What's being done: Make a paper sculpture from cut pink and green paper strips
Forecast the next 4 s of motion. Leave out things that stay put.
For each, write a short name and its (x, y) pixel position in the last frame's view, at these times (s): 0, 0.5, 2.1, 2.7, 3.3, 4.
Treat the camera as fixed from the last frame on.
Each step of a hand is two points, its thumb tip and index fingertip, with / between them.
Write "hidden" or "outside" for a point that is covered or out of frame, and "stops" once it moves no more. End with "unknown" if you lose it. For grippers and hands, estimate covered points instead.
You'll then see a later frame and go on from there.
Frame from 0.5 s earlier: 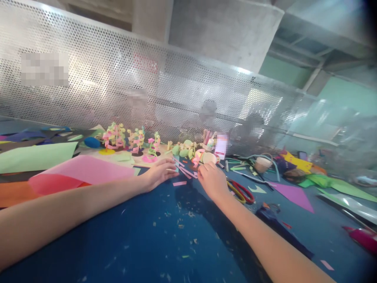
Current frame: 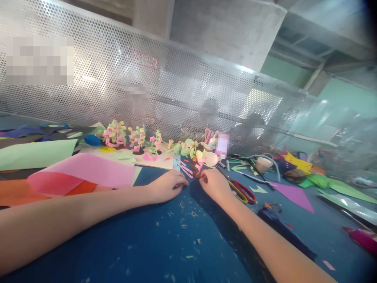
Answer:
pink paper strip sculpture: (199, 166) (199, 168) (205, 164) (196, 169) (195, 170) (194, 174)
left hand: (182, 186)/(191, 188) (181, 183)/(187, 187) (198, 160)/(200, 157) (181, 166)/(185, 166) (173, 189)/(180, 187) (199, 162)/(202, 163)
right hand: (204, 177)/(202, 178) (201, 177)/(203, 175) (210, 167)/(207, 167) (200, 171)/(200, 172) (197, 173)/(198, 174) (197, 173)/(196, 173)

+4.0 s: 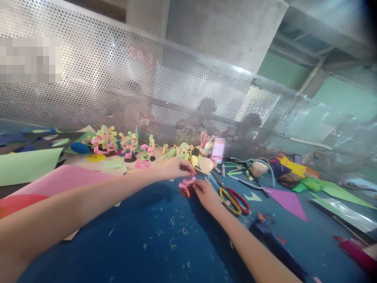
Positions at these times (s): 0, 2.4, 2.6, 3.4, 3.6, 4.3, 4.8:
large pink paper sheet: (62, 181) (68, 189) (96, 186) (121, 236) (120, 236) (161, 216) (165, 224)
left hand: (192, 175)/(195, 175) (107, 172)/(116, 170) (134, 162)/(139, 162) (175, 202)/(181, 201) (177, 206)/(183, 206) (150, 243)/(157, 238) (165, 194)/(168, 198)
right hand: (190, 184)/(189, 184) (221, 166)/(222, 177) (235, 160)/(230, 171) (160, 267)/(158, 243) (160, 267)/(157, 248) (178, 249)/(175, 245) (195, 197)/(192, 196)

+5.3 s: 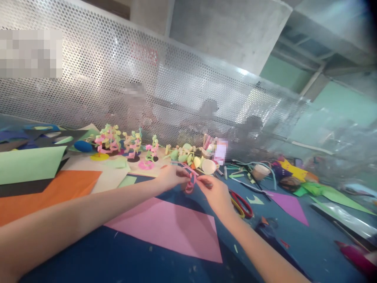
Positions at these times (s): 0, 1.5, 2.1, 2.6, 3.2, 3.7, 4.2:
pink paper strip sculpture: (190, 182) (190, 182) (191, 182) (191, 181) (188, 177) (186, 176) (185, 174)
left hand: (192, 180)/(192, 180) (192, 179)/(191, 179) (193, 179)/(192, 180) (193, 179)/(192, 181) (188, 174)/(187, 174) (187, 173)/(186, 174) (186, 171)/(186, 172)

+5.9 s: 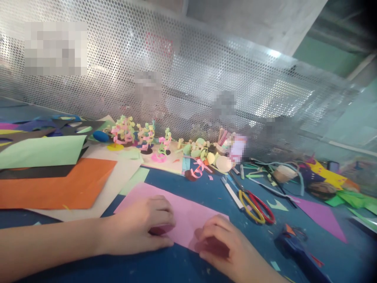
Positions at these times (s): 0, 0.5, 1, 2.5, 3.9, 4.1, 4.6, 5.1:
large pink paper sheet: (179, 215) (183, 224) stops
left hand: (171, 241)/(170, 235) (189, 183)/(192, 180) (190, 186)/(193, 179) (191, 187)/(194, 182) (192, 185)/(195, 183) (189, 184)/(193, 178) (189, 183)/(192, 181) (190, 185)/(195, 181)
right hand: (201, 255)/(199, 244) (207, 171)/(205, 169) (199, 167)/(201, 165) (215, 164)/(213, 166) (202, 177)/(198, 175) stops

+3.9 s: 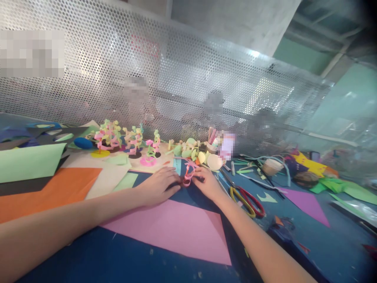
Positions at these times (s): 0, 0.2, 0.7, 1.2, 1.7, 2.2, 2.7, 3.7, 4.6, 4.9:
large pink paper sheet: (174, 229) (174, 229) (174, 229) (174, 229) (174, 229) (174, 229) (174, 229) (174, 229) (172, 215) (171, 215)
left hand: (181, 187)/(185, 185) (179, 186)/(183, 180) (178, 185)/(182, 183) (179, 187)/(185, 183) (179, 187)/(185, 182) (180, 188)/(186, 181) (180, 189)/(185, 179) (176, 175)/(180, 176) (155, 249)/(158, 230) (158, 242)/(159, 234)
right hand: (193, 177)/(188, 176) (194, 177)/(188, 176) (194, 177)/(189, 177) (194, 177)/(189, 177) (195, 177)/(189, 177) (195, 176)/(188, 176) (196, 177)/(190, 176) (206, 170)/(206, 170) (205, 239)/(201, 235) (206, 235)/(201, 234)

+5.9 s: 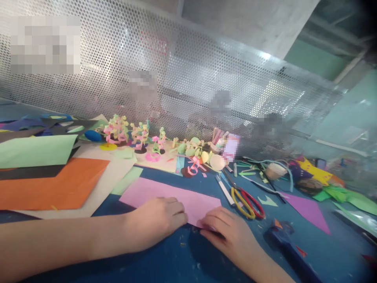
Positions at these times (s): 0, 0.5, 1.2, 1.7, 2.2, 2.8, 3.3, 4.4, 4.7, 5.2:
large pink paper sheet: (174, 201) (175, 199) (181, 201) (182, 201) (182, 200) (182, 200) (182, 200) (175, 200) stops
left hand: (181, 223)/(184, 225) (181, 219)/(180, 222) (178, 210)/(180, 212) (178, 212)/(194, 214) (175, 213)/(197, 221) (174, 213)/(197, 221) (175, 213)/(195, 222) (154, 203)/(157, 207) (151, 201)/(153, 205) (148, 202)/(151, 205)
right hand: (204, 231)/(200, 227) (206, 228)/(206, 233) (213, 220)/(225, 229) (212, 218)/(229, 228) (213, 226)/(199, 220) (220, 238)/(216, 232) (238, 235)/(232, 238) (192, 230)/(179, 218) (191, 231)/(178, 220) (179, 227)/(166, 216)

